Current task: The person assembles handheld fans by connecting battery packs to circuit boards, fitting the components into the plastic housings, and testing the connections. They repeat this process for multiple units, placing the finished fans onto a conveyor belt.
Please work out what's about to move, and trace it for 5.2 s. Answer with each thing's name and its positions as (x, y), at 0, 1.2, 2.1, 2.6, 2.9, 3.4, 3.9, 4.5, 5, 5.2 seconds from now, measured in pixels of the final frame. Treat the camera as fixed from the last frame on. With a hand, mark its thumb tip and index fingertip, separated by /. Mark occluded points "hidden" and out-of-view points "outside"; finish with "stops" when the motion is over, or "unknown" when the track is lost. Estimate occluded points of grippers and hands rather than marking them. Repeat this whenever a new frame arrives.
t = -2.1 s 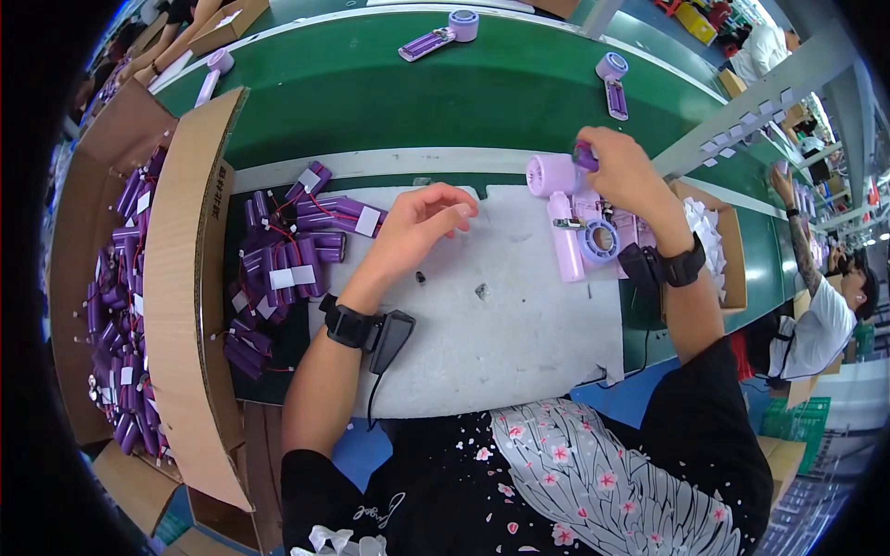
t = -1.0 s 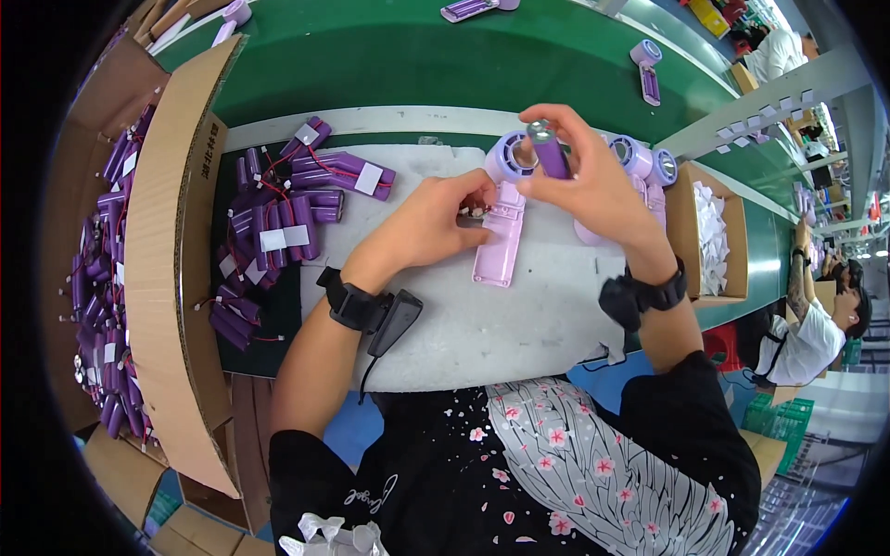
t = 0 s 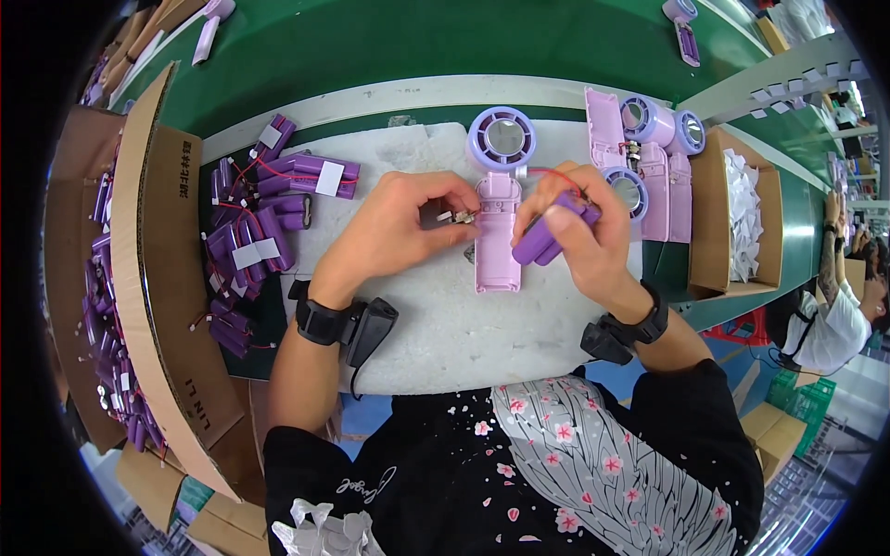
small green circuit board: (456, 217) (461, 209) (455, 207) (462, 206) (466, 200) (476, 198) (491, 202) (511, 205) (506, 206) (504, 204)
left hand: (463, 235)/(470, 213) (466, 236)/(477, 214) (477, 228)/(477, 218) (467, 241)/(479, 211) (465, 232)/(473, 192) (464, 232)/(476, 191) (469, 228)/(497, 190) (470, 220)/(490, 193) (471, 222)/(490, 193) (489, 225)/(495, 189)
right hand: (536, 226)/(545, 208) (508, 233)/(516, 215) (500, 231)/(502, 219) (503, 229)/(494, 215) (500, 235)/(489, 221) (500, 231)/(494, 219) (498, 227)/(499, 196) (504, 219)/(509, 186) (501, 216)/(510, 187) (510, 209)/(521, 193)

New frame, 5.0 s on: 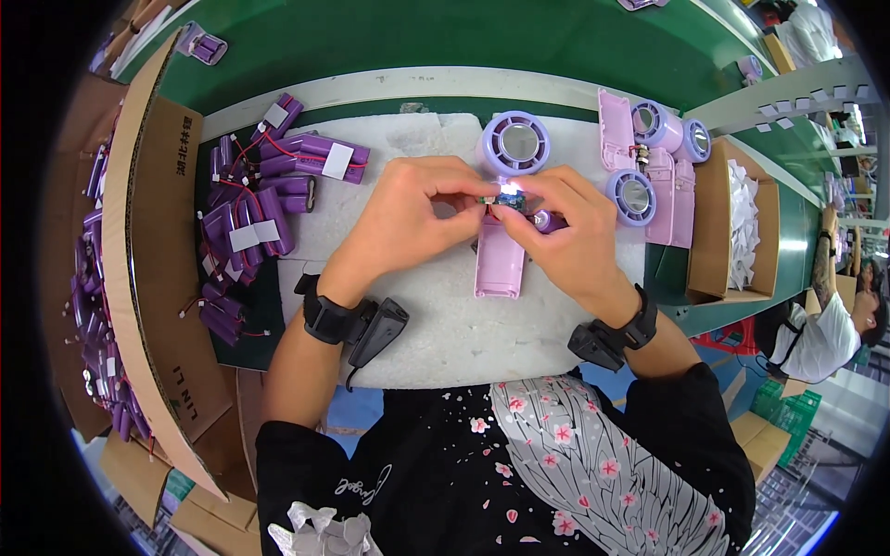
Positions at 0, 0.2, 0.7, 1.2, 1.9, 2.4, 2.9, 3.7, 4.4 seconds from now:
lilac handheld fan with open handle: (505, 208) (508, 206) (505, 207) (505, 205) (505, 206) (478, 187) (479, 190) (490, 200) (491, 202)
purple battery pack: (549, 221) (554, 219) (549, 229) (549, 231) (556, 223) (532, 227) (534, 227) (546, 230) (553, 210)
small green circuit board: (506, 200) (504, 198) (502, 208) (502, 209) (509, 211) (483, 188) (488, 189) (501, 192) (504, 190)
left hand: (474, 213)/(495, 185) (492, 217)/(501, 181) (488, 228)/(505, 188) (488, 228)/(497, 191) (480, 212)/(513, 194) (462, 202)/(496, 178) (464, 211)/(498, 183) (485, 209)/(515, 185) (488, 206)/(516, 181)
right hand: (504, 209)/(516, 180) (514, 202)/(526, 186) (512, 215)/(524, 207) (513, 218)/(519, 202) (512, 212)/(530, 198) (510, 242)/(536, 222) (551, 242)/(555, 232) (564, 243)/(570, 235) (654, 176)/(660, 160)

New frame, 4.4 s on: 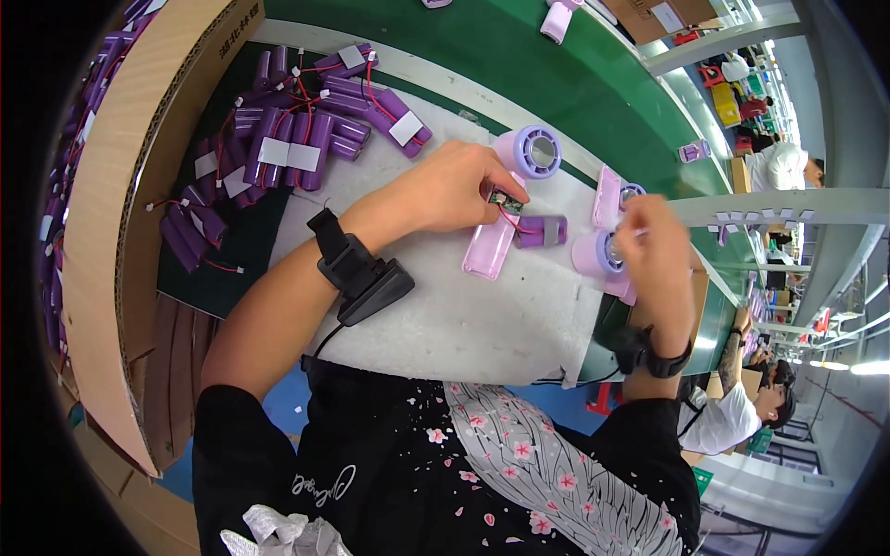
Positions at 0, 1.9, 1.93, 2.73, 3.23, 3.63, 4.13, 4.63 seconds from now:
lilac handheld fan with open handle: (506, 204) (507, 202) (508, 203) (512, 197) (508, 199) (511, 200) (511, 217) (663, 133)
purple battery pack: (541, 231) (505, 269) (502, 268) (496, 255) (491, 250) (493, 244) (493, 261) (659, 137)
small green circuit board: (505, 202) (510, 222) (510, 222) (507, 219) (500, 214) (493, 212) (500, 228) (504, 238)
left hand: (487, 210)/(517, 198) (488, 221)/(515, 207) (488, 222)/(515, 207) (500, 215)/(517, 209) (486, 225)/(514, 204) (475, 248)/(513, 204) (479, 259)/(516, 220) (496, 186)/(509, 167)
right hand: (627, 228)/(635, 217) (499, 316)/(512, 241) (497, 314)/(511, 241) (485, 298)/(505, 264) (478, 291)/(506, 259) (480, 259)/(505, 222) (494, 282)/(506, 244) (602, 204)/(639, 169)

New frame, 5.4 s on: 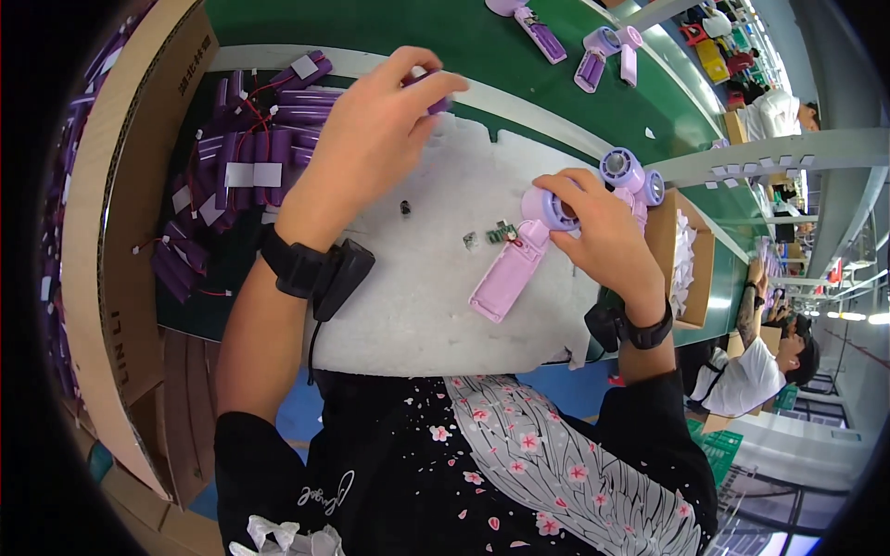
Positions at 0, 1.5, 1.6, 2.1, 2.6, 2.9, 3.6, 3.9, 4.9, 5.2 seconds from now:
lilac handheld fan with open handle: (526, 250) (514, 196) stops
purple battery pack: (421, 92) (524, 232) (516, 235) (500, 238) (502, 234) (531, 217) (541, 221) (532, 234) stops
small green circuit board: (502, 234) (453, 207) (452, 209) hidden hidden hidden hidden hidden hidden hidden
small green circuit board: (502, 234) (453, 207) (452, 209) (440, 212) (443, 208) (453, 200) (458, 197) stops
left hand: (429, 123)/(450, 94) (448, 229)/(453, 207) (447, 230)/(451, 209) (419, 218)/(452, 205) (435, 224)/(456, 208) (450, 217)/(461, 201) (478, 214)/(472, 218) (471, 218)/(471, 219) (447, 229)/(466, 196) (450, 229)/(468, 193)
right hand: (564, 228)/(541, 195) (478, 225)/(488, 206) (474, 229)/(479, 212) (462, 231)/(464, 221) (472, 228)/(470, 213) (497, 224)/(493, 201) (497, 220)/(497, 204) (484, 229)/(489, 218) stops

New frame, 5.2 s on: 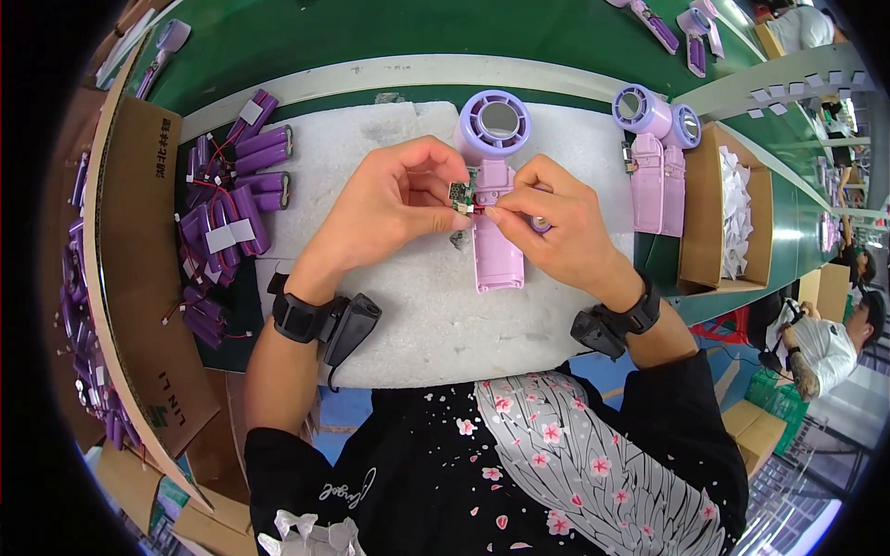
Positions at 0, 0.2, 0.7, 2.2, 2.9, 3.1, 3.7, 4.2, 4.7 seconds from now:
lilac handheld fan with open handle: (496, 193) (496, 193) (496, 193) (489, 194) (489, 192) (485, 192) (489, 193) (458, 172) (459, 171)
purple battery pack: (541, 222) (539, 222) (535, 216) (546, 207) (540, 216) (541, 215) (545, 199) (543, 193) (530, 192)
small green circuit board: (463, 195) (469, 186) (495, 193) (491, 193) (489, 196) (491, 196) (488, 198) (466, 171) (469, 171)
left hand: (456, 225)/(468, 182) (460, 221)/(471, 179) (462, 214)/(487, 175) (477, 218)/(487, 168) (470, 217)/(493, 179) (470, 215)/(493, 181) (470, 216)/(497, 188) (451, 193)/(476, 167) (448, 189)/(471, 162)
right hand: (493, 218)/(496, 208) (494, 220)/(497, 211) (492, 209)/(502, 175) (503, 198)/(515, 182) (503, 208)/(508, 189) (504, 205)/(507, 186) (504, 199)/(516, 170) (538, 213)/(525, 171) (544, 211)/(546, 202)

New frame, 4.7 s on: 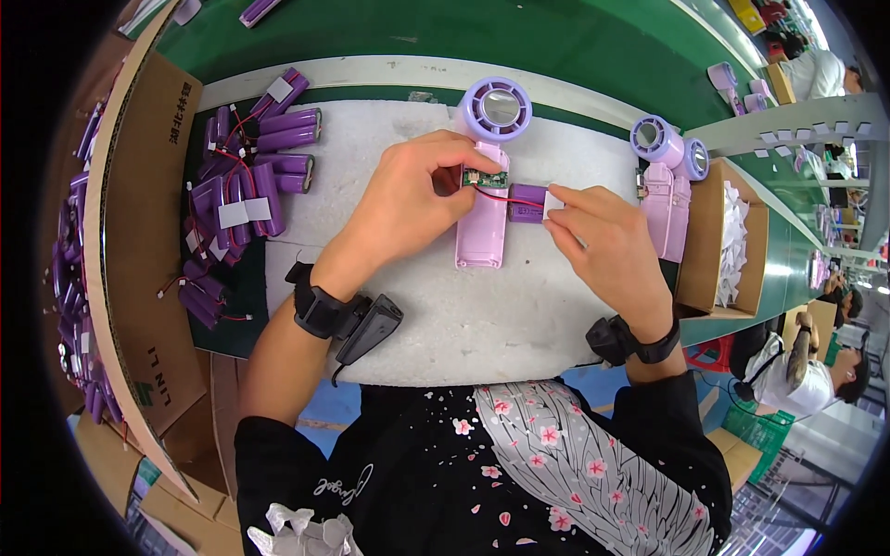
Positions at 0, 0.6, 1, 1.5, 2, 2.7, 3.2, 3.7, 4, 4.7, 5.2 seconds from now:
purple battery pack: (542, 204) (543, 205) (549, 201) (547, 201) (542, 246) (509, 244) (492, 234) (487, 226) (494, 226) (494, 242) (488, 228)
white adhesive backing paper: (553, 206) (549, 211) (549, 207) (633, 71) stops
left hand: (463, 193)/(489, 170) (465, 194)/(505, 166) (472, 191)/(510, 164) (478, 191)/(508, 162) (477, 193)/(499, 162) (476, 189)/(505, 164) (468, 187)/(505, 162) (466, 183)/(504, 161) (472, 188)/(506, 161) (477, 187)/(503, 164) (474, 182)/(499, 163)
right hand: (554, 224)/(556, 216) (561, 223)/(561, 215) (570, 213)/(575, 203) (542, 214)/(540, 173) (551, 280)/(512, 194) (516, 290)/(503, 199) (495, 276)/(497, 212) (488, 262)/(512, 241) (494, 269)/(527, 234) (496, 285)/(499, 231) (491, 270)/(500, 232)

